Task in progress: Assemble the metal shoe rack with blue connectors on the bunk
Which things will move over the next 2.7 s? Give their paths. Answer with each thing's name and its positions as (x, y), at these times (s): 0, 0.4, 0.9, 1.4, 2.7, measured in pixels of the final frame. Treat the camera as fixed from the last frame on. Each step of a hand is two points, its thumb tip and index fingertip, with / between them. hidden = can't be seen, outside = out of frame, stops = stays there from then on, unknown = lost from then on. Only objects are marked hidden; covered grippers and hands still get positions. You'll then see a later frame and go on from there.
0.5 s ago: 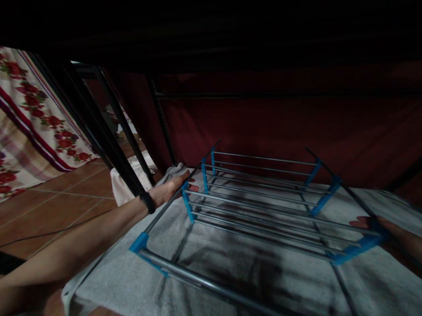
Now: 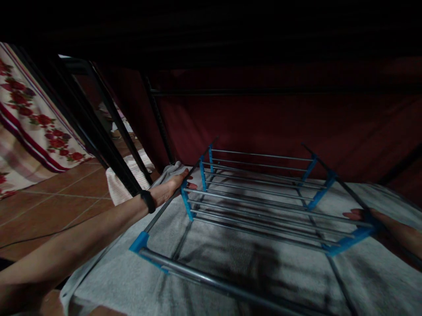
metal shoe rack with blue connectors: (256, 213) (256, 212) (255, 202) stops

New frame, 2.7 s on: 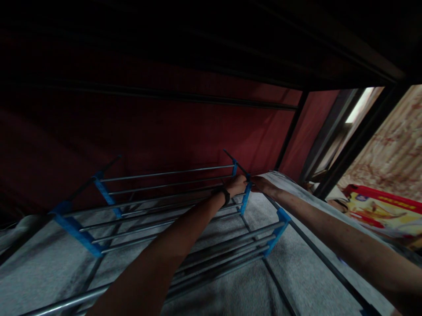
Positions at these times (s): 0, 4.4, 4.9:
metal shoe rack with blue connectors: (188, 241) (190, 268) (188, 262)
left hand: (248, 185)/(247, 188) outside unknown

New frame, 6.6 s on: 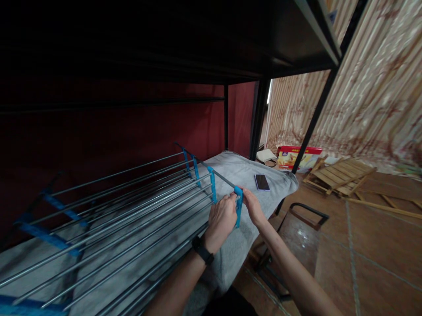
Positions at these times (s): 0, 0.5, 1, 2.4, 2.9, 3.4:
metal shoe rack with blue connectors: (155, 212) (155, 213) (154, 216) (134, 241) (129, 248) (126, 243)

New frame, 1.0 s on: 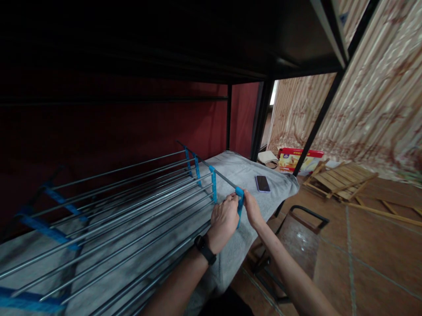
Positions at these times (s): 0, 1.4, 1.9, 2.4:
metal shoe rack with blue connectors: (155, 213) (134, 238) (128, 245) (126, 240)
right hand: (245, 190)/(235, 191) (235, 179)/(227, 187) unknown

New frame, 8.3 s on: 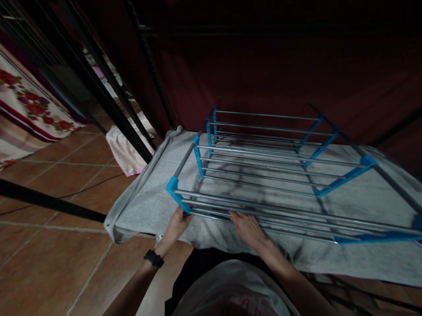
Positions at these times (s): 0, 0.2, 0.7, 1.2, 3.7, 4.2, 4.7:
metal shoe rack with blue connectors: (257, 171) (257, 171) (258, 172) (259, 172) (272, 166) stops
right hand: (236, 220)/(229, 215) (235, 222)/(227, 215) (235, 220)/(227, 213) (238, 222)/(228, 214) (304, 247)/(293, 237) outside/(393, 220) outside/(379, 216)

